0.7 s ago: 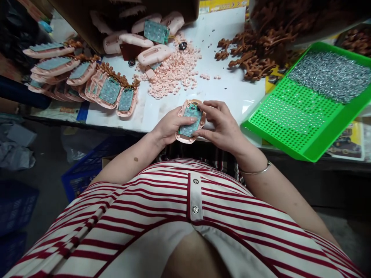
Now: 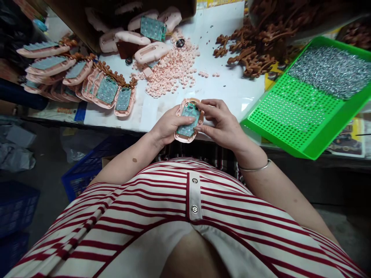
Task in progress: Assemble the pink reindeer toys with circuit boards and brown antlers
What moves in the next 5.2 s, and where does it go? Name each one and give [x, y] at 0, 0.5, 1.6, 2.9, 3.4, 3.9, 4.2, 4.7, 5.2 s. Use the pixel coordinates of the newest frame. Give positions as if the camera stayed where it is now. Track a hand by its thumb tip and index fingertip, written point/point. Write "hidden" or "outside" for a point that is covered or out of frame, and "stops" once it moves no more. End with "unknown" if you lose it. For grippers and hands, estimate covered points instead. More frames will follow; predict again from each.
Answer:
pink toy shell: [188, 120] [190, 123] [226, 124] [230, 120] [229, 121] stops
green circuit board: [188, 121] [190, 124] [225, 124] [230, 120] [229, 121] stops
left hand: [199, 121]/[197, 107] [202, 123]/[199, 109] [243, 126]/[239, 112] [251, 120]/[239, 108] [248, 121]/[241, 108] [246, 121]/[240, 107] [245, 122]/[242, 107] [245, 122]/[241, 108] [243, 123]/[239, 111]
right hand: [194, 130]/[192, 105] [193, 107]/[196, 98] unknown

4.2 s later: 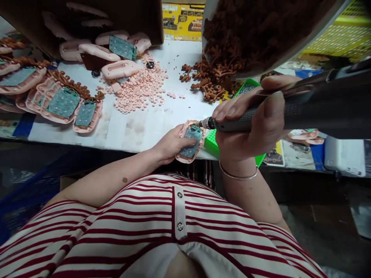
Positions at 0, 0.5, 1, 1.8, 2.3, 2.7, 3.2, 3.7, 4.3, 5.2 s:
electric screwdriver: [293, 108] [291, 106] [291, 101] [361, 140] outside outside [359, 144] [315, 186] [298, 172] [334, 140]
right hand: [268, 103]/[253, 71] [270, 94]/[259, 85] [245, 98]/[243, 86] [358, 119]/[348, 111] [315, 128]/[319, 121] [309, 128]/[305, 121] [305, 127]/[308, 122] [259, 180]/[256, 157] [235, 162]/[233, 143] [289, 150]/[251, 143]

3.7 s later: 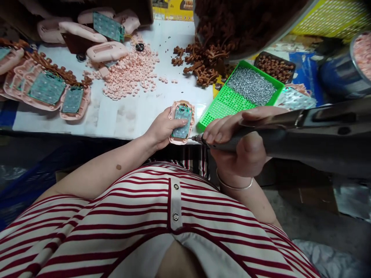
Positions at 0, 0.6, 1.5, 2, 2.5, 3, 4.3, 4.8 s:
pink toy shell: [181, 123] [182, 123] [184, 120] [153, 115] [143, 113] [143, 116] [146, 104] [146, 106]
green circuit board: [181, 123] [182, 123] [184, 120] [153, 114] [143, 113] [142, 115] [146, 104] [146, 106]
electric screwdriver: hidden hidden [344, 102] outside [362, 153] outside hidden [231, 112]
left hand: [192, 123]/[188, 112] [192, 124]/[190, 112] [198, 123]/[192, 109] [162, 119]/[163, 99] [150, 116]/[150, 93] [149, 117]/[151, 98] [150, 102]/[155, 95] [149, 102]/[156, 97]
right hand: [241, 143]/[240, 124] [220, 131]/[220, 115] [270, 109]/[238, 116] [274, 125]/[260, 127] [268, 134]/[246, 131] [290, 141]/[259, 133] [258, 96]/[268, 79] [200, 86]/[207, 79]

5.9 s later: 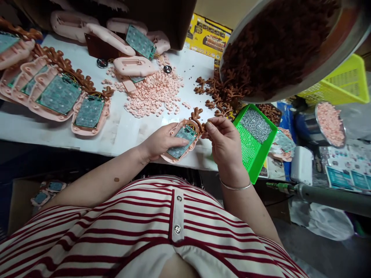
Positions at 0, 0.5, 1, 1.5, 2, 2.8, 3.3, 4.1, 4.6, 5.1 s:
pink toy shell: [181, 141] [179, 144] [181, 145] [183, 147] [181, 147] [181, 147] [181, 148] [70, 114] [63, 113] [63, 113]
green circuit board: [181, 142] [179, 145] [181, 146] [183, 147] [182, 148] [182, 147] [182, 149] [72, 107] [65, 108] [65, 108]
brown plastic antlers: [201, 124] [196, 127] [197, 126] [197, 131] [197, 130] [196, 128] [194, 130] [65, 80] [82, 84] [82, 84]
pink toy shell: [111, 39] [111, 39] [111, 39] [111, 39] [111, 39] [111, 39] [111, 39] [111, 39] [119, 46] [126, 49]
green circuit board with brown back: [101, 48] [101, 48] [101, 48] [101, 48] [101, 48] [101, 48] [101, 48] [101, 48] [119, 72] [138, 100]
small round black speaker: [102, 63] [102, 63] [102, 63] [102, 63] [102, 63] [102, 63] [102, 63] [102, 63] [121, 81] [144, 102]
left hand: [194, 144]/[194, 131] [191, 146]/[193, 137] [193, 148]/[195, 138] [194, 151]/[194, 143] [193, 150]/[191, 141] [192, 150]/[192, 143] [191, 152]/[192, 144] [72, 104]/[50, 75] [111, 51]/[116, 41] unknown
right hand: [205, 124]/[207, 123] [202, 133]/[208, 129] [205, 126]/[205, 124] [193, 121]/[195, 120] [201, 127]/[201, 125] [199, 122]/[200, 123] [193, 126]/[197, 126] [188, 138]/[186, 136] [186, 138]/[182, 140] [186, 138]/[181, 140]

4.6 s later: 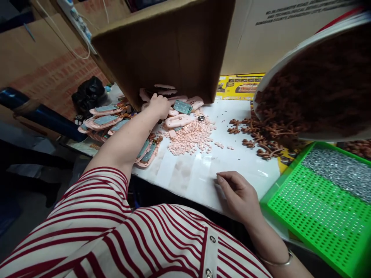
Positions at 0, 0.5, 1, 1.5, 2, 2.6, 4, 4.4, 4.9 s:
pink toy shell: [170, 111] [172, 117] [176, 132] [193, 177] [206, 183] [218, 209] [180, 175] [184, 180] [201, 224]
green circuit board with brown back: [166, 130] [176, 147] [190, 174] [210, 201] hidden hidden [216, 201] [217, 201] [231, 260]
small round black speaker: [168, 134] [180, 147] [198, 169] [221, 198] hidden hidden hidden hidden [242, 225]
right hand: [217, 177]/[215, 178] [217, 177]/[214, 178] [213, 181]/[211, 174] [213, 187]/[215, 167] [206, 222]/[211, 222] [207, 241]/[203, 240] [194, 213]/[205, 192] [205, 202]/[209, 194] [251, 243]/[237, 235]

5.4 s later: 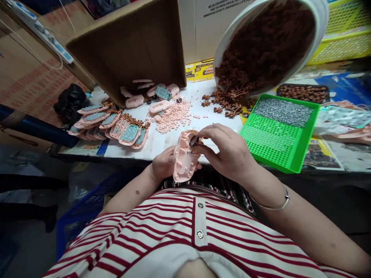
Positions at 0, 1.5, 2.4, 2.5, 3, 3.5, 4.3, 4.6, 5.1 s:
pink toy shell: [185, 156] [182, 161] [174, 151] [177, 157] [181, 163] [181, 162] [187, 167] [187, 164] [187, 163]
green circuit board with brown back: hidden hidden [204, 142] [198, 142] [196, 141] [201, 141] [198, 142] [199, 142] [204, 139]
small round black speaker: [194, 141] [184, 144] [174, 139] [180, 145] [183, 151] [183, 149] [188, 153] stops
left hand: [178, 158]/[196, 151] [188, 146]/[190, 145] [180, 139]/[179, 138] [185, 144]/[185, 145] [193, 156]/[192, 150] [191, 151]/[192, 151] [193, 157]/[195, 156] stops
right hand: [198, 143]/[190, 136] [188, 149]/[181, 142] [205, 139]/[208, 134] [203, 137]/[206, 134] [197, 132]/[202, 133] [200, 142]/[204, 134] [195, 147]/[199, 136] [199, 142]/[204, 139] [204, 137]/[214, 141]

